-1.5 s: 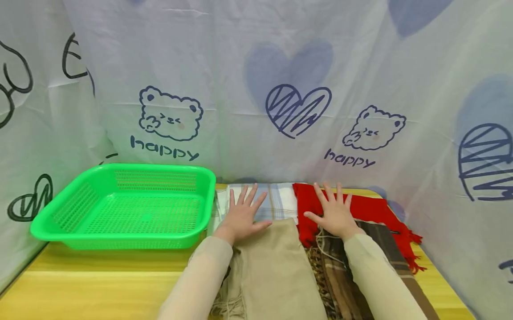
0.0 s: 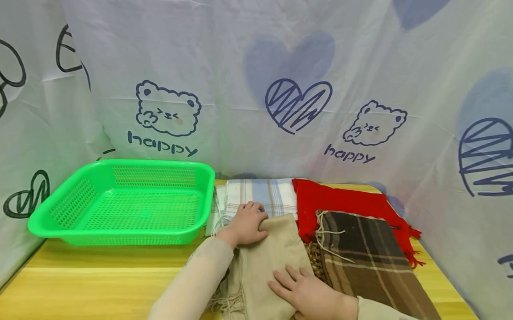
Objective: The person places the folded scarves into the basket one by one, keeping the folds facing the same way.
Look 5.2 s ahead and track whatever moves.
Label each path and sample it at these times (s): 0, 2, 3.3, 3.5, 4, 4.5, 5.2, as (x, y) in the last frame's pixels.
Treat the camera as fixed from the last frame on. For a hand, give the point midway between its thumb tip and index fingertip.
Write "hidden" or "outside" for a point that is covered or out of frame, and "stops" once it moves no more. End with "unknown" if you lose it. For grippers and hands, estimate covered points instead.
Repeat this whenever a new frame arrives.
beige fringed scarf: (269, 265) (273, 225) (276, 232) (273, 232) (274, 232) (275, 228) (272, 241)
right hand: (273, 293) (307, 201) (304, 199) (293, 208) (291, 229) (292, 208) (288, 225)

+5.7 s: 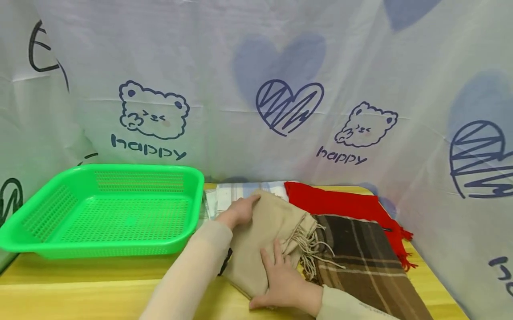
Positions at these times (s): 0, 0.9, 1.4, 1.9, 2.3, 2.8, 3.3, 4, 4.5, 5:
beige fringed scarf: (263, 242) (255, 241) (258, 243) (259, 232) (262, 246) (261, 247) (262, 247) (263, 237) (271, 239) (293, 212)
left hand: (252, 200) (229, 208) (243, 204) (239, 204) (231, 221) (232, 202) (234, 215) (241, 213) (249, 218) (258, 203)
right hand: (254, 266) (275, 251) (267, 254) (276, 231) (294, 221) (296, 222) (288, 233) (294, 214) (297, 213) (301, 179)

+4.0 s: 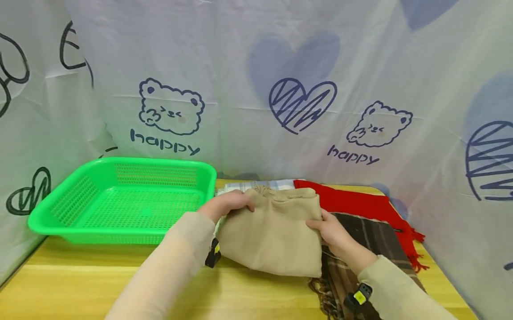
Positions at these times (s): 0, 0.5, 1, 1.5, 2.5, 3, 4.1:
beige fringed scarf: (273, 232) (281, 235) (303, 209) (312, 200) (263, 175) (211, 174) (147, 203)
left hand: (252, 208) (260, 213) (268, 199) (276, 197) (218, 160) (171, 153) (100, 167)
right hand: (304, 211) (307, 210) (312, 176) (321, 160) (296, 153) (247, 154) (192, 171)

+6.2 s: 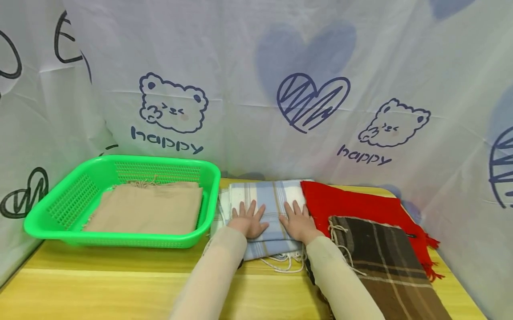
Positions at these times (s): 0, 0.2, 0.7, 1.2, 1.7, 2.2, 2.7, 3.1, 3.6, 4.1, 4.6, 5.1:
blue and white plaid scarf: (269, 219) (269, 218) (270, 220) (266, 233) (268, 239) (266, 239) (267, 243) (268, 241) (268, 244) (266, 245) stops
right hand: (280, 207) (280, 208) (279, 210) (278, 213) (273, 215) (270, 222) (268, 225) (268, 234) (267, 235) (266, 240) (267, 243) (274, 244)

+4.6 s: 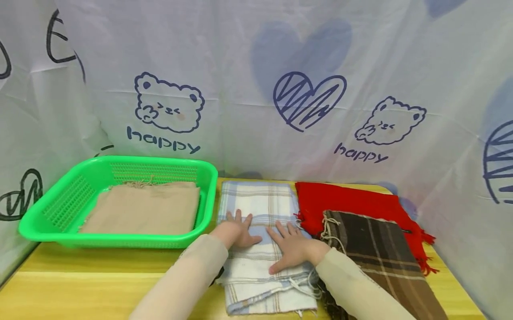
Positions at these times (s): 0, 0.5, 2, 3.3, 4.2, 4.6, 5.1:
blue and white plaid scarf: (263, 244) (264, 245) (270, 244) (269, 242) (277, 218) (286, 205) (285, 199)
right hand: (265, 242) (272, 243) (273, 245) (295, 235) (299, 202) (320, 189) (314, 189)

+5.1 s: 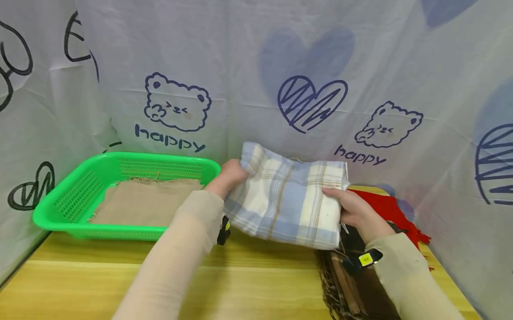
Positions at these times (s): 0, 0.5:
left hand: (245, 172) (237, 163)

